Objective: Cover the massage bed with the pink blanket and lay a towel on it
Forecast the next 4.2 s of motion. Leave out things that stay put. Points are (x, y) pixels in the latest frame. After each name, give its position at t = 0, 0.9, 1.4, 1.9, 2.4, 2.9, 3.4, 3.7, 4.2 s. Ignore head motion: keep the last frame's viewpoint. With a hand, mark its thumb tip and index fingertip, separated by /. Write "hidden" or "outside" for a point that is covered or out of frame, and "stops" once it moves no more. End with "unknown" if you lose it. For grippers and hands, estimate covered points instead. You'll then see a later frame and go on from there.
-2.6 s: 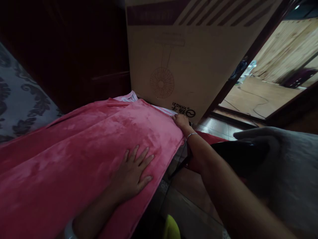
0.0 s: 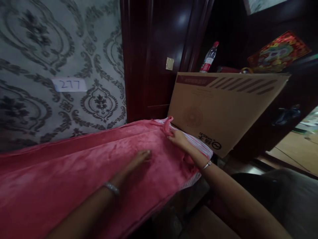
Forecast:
pink plush towel: (89, 183) (63, 211) (65, 207) (64, 218) (90, 197) (98, 193) (115, 181) (118, 185) (119, 183)
left hand: (151, 152)/(153, 152) (125, 150)/(124, 140) (118, 155)/(118, 149) (115, 149)/(114, 145) (114, 151)/(111, 141) (115, 147)/(111, 139) (139, 135)/(140, 132) (145, 134)/(142, 134) (147, 131)/(146, 133)
right hand: (170, 138)/(169, 138) (146, 204)/(138, 190) (139, 229)/(130, 211) (131, 235)/(120, 219) (141, 221)/(137, 203) (168, 169)/(171, 158) (173, 176)/(174, 163) (181, 189)/(177, 172) (182, 181)/(177, 171)

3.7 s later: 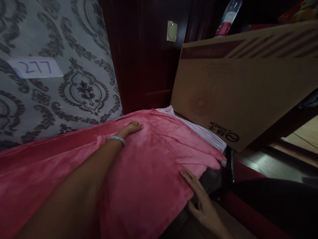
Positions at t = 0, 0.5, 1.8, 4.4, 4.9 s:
pink plush towel: (112, 189) (114, 187) (87, 206) (62, 217) (79, 211)
left hand: (143, 128)/(140, 127) (145, 124)/(145, 125) (129, 142)/(127, 133) unknown
right hand: (188, 196)/(182, 175) (188, 184)/(182, 173) (160, 175)/(158, 159) unknown

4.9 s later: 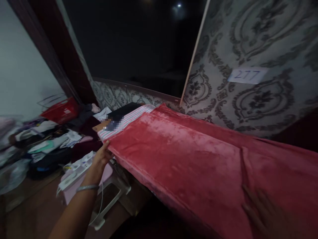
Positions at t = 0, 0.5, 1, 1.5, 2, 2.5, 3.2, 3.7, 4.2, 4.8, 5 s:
pink plush towel: (204, 169) (210, 175) (218, 183) (221, 181) (215, 178) (220, 178) (224, 182) stops

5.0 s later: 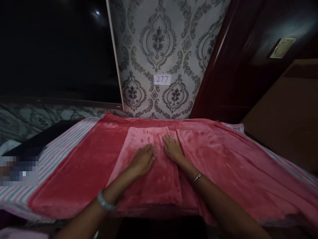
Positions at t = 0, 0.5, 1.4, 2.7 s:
left hand: (151, 157)/(153, 148) (156, 153)/(152, 144) (158, 138)/(158, 132) (160, 165)/(160, 154)
right hand: (166, 146)/(163, 138) (164, 149)/(162, 142) (162, 138)/(160, 132) (164, 159)/(162, 149)

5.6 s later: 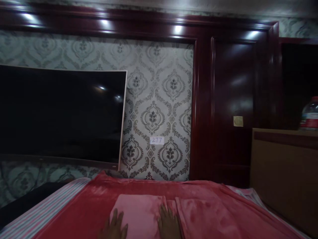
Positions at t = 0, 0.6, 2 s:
left hand: (122, 227)/(121, 215) (163, 212)/(164, 203) outside
right hand: (161, 218)/(158, 208) (166, 217)/(164, 205) outside

